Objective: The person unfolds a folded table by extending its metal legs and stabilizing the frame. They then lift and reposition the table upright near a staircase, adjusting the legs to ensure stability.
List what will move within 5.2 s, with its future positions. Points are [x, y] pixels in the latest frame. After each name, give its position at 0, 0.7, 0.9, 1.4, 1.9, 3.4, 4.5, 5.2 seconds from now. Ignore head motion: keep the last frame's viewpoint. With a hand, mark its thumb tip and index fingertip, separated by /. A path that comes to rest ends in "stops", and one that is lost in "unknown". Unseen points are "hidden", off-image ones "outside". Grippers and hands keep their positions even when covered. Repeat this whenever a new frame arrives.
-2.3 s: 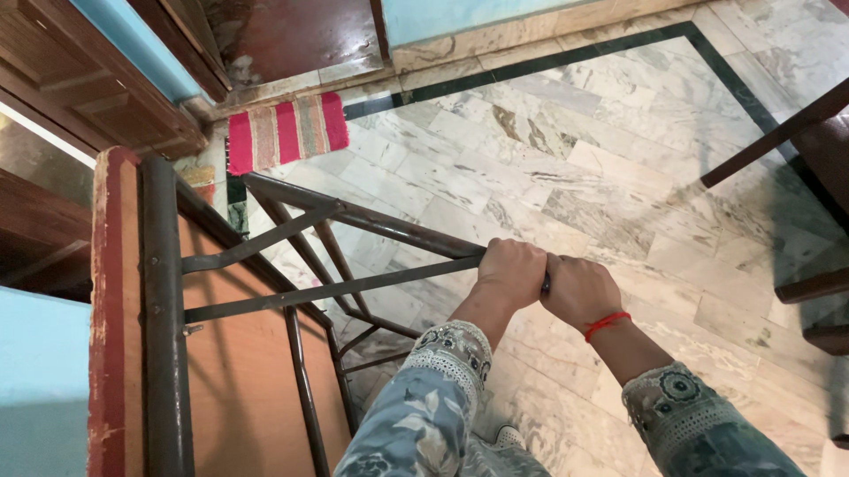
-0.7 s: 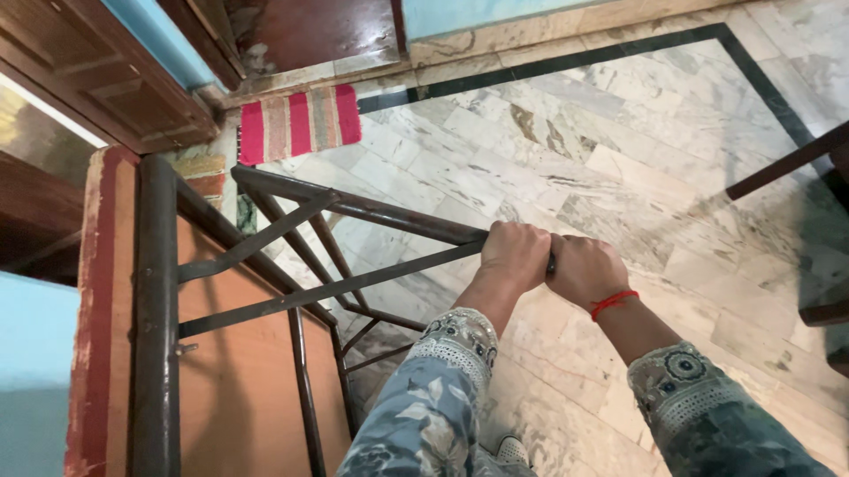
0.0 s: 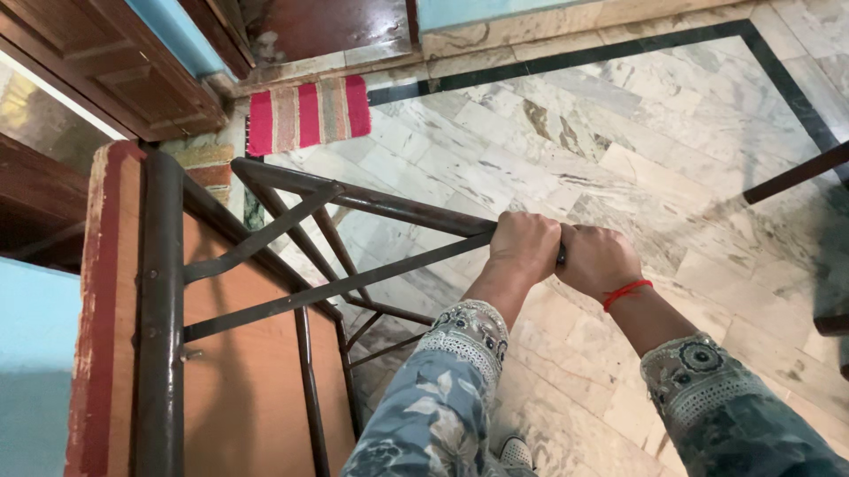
brown folding table with metal legs: [236, 344] [244, 328] [243, 330] [242, 342] [242, 353] [242, 345] [243, 341] [236, 334]
left hand: [544, 243]/[544, 245] [544, 236]/[544, 236] [541, 233]/[542, 234] [543, 233]/[543, 234] [543, 230]/[543, 233] [532, 209]/[531, 212] [521, 187]/[523, 191] [508, 164]/[509, 168]
right hand: [557, 253]/[565, 246] [557, 244]/[562, 235] [557, 241]/[561, 233] [558, 240]/[563, 236] [558, 239]/[562, 232] [548, 215]/[553, 210] [538, 195]/[543, 189] [525, 175]/[532, 169]

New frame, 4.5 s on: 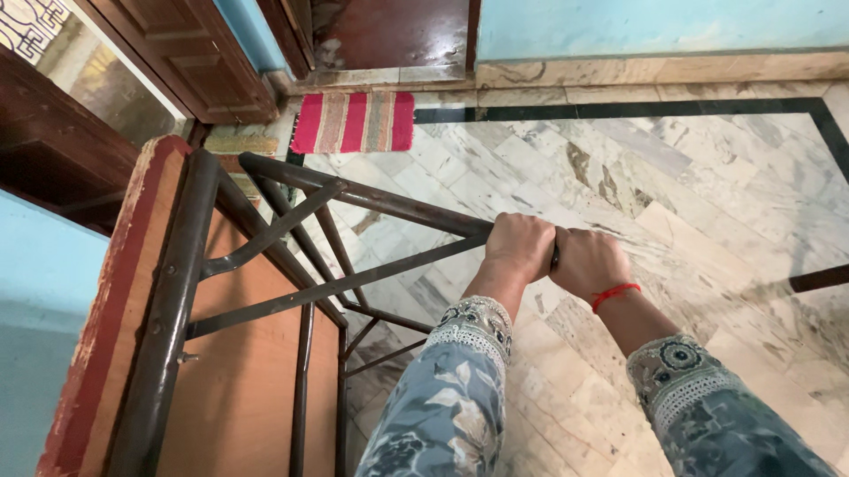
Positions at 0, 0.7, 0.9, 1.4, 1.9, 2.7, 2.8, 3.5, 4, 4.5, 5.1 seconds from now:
brown folding table with metal legs: [239, 342] [235, 328] [236, 323] [246, 303] [251, 276] [256, 259] [256, 257] [260, 256] [258, 254] [278, 284] outside
left hand: [538, 245]/[540, 248] [530, 219]/[530, 223] [527, 212]/[528, 216] [517, 190]/[519, 195] [511, 166]/[513, 173] [500, 144]/[503, 150] [500, 143]/[503, 148] [498, 141]/[501, 146] [505, 146]/[506, 152] [519, 162]/[518, 167] [536, 198]/[527, 168]
right hand: [555, 255]/[561, 250] [545, 233]/[553, 227] [541, 226]/[550, 220] [536, 203]/[543, 200] [526, 180]/[537, 180] [514, 157]/[521, 153] [514, 155]/[520, 152] [511, 153]/[521, 148] [518, 159]/[525, 157] [533, 172]/[534, 167] [535, 200]/[526, 168]

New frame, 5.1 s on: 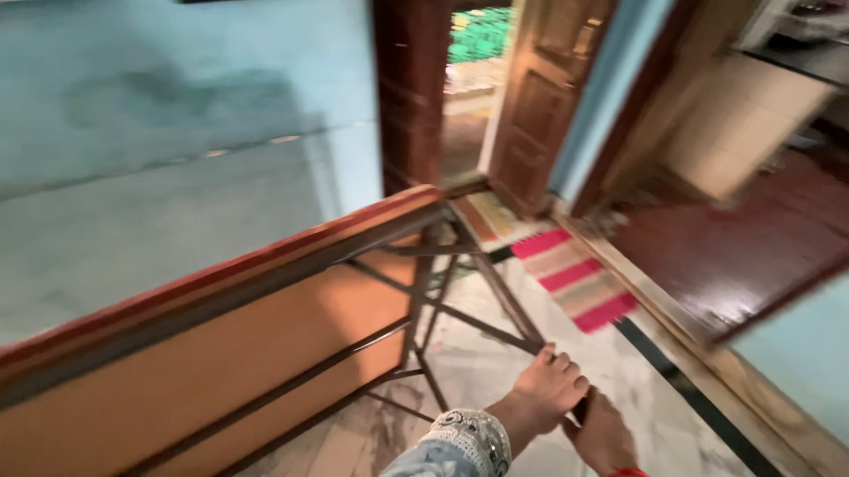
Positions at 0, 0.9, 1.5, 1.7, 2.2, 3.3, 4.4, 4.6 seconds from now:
brown folding table with metal legs: [252, 351] outside outside outside outside outside outside outside
left hand: [558, 407]/[574, 383] outside outside unknown
right hand: [564, 417]/[583, 391] outside outside outside outside outside outside outside

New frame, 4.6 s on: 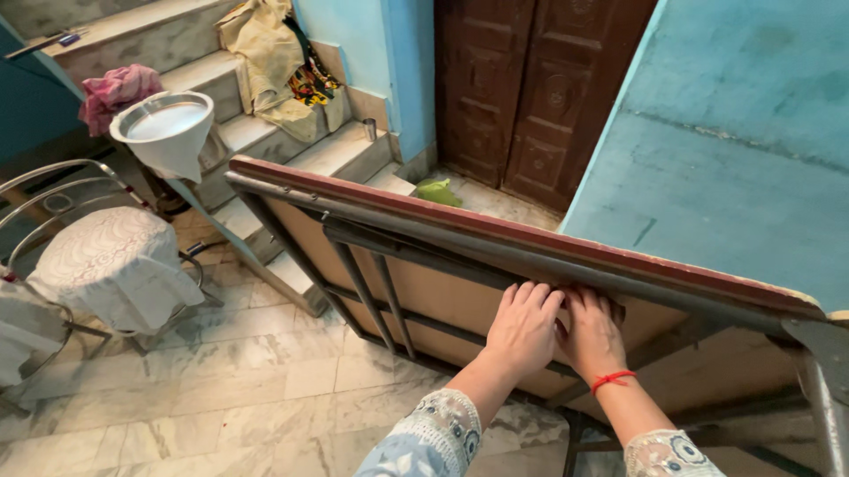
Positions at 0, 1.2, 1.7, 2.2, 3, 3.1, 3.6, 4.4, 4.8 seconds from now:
brown folding table with metal legs: [557, 318] [559, 324] [561, 319] [564, 316] [564, 308] [564, 307] [565, 307] [562, 307] [561, 298]
left hand: [552, 325]/[559, 293] [525, 313]/[532, 286] [529, 320]/[533, 283] [531, 319]/[535, 286] [527, 318]/[535, 289] [528, 318]/[535, 289] [526, 320]/[534, 289] [525, 323]/[534, 288] [514, 307]/[528, 273]
right hand: [557, 324]/[563, 287] [537, 300]/[540, 283] [541, 299]/[543, 285] [544, 302]/[545, 287] [542, 306]/[545, 289] [541, 306]/[544, 290] [540, 305]/[544, 291] [538, 307]/[545, 293] [523, 305]/[543, 303]

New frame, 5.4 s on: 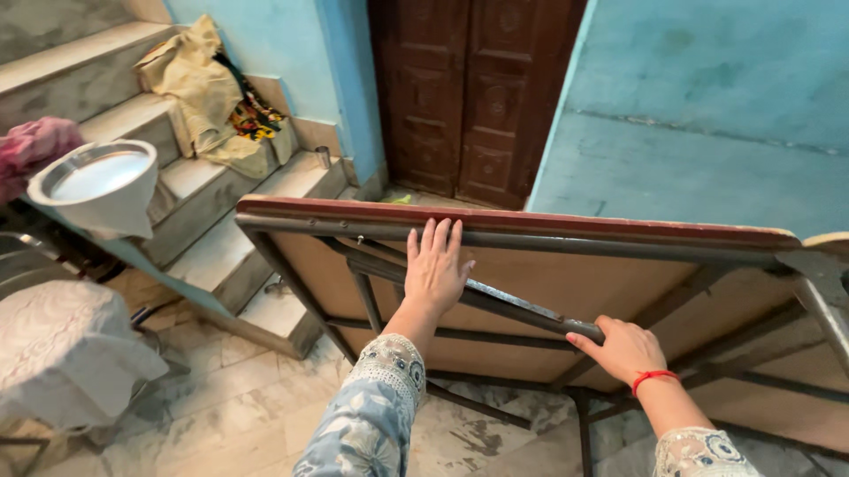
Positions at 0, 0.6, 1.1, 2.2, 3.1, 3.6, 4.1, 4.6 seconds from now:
brown folding table with metal legs: [557, 315] [564, 317] [561, 309] [522, 294] [522, 294] [522, 294] [393, 250] [405, 246]
left hand: [472, 261]/[455, 218] [482, 219]/[457, 195] [480, 215]/[454, 190] [365, 366]/[357, 340] [275, 339]/[271, 316] [281, 262]/[280, 238] [264, 199]/[262, 167] [302, 201]/[308, 159]
right hand: [569, 336]/[600, 339] [561, 333]/[590, 333] [561, 332]/[592, 336] [485, 344]/[494, 323] [354, 313]/[365, 304] [378, 271]/[390, 271] [383, 262]/[390, 267] [366, 262]/[376, 258]

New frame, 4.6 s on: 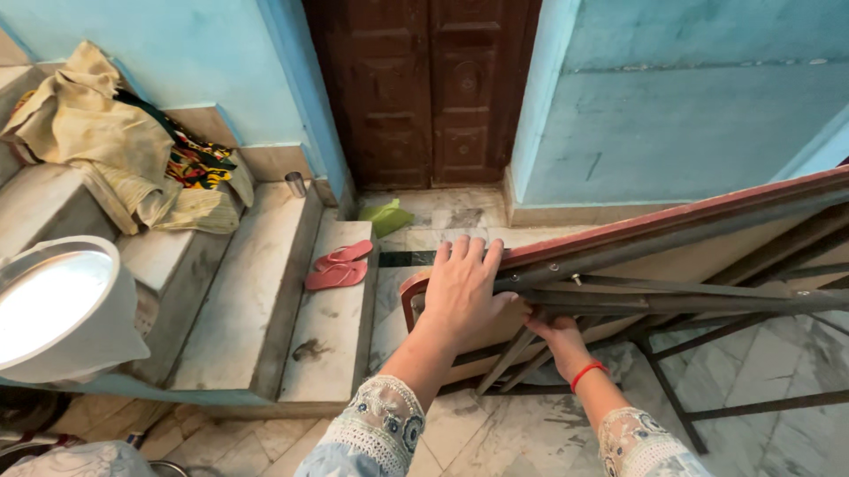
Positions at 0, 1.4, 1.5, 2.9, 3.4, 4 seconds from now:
brown folding table with metal legs: [643, 305] [645, 279] [645, 279] [675, 282] stops

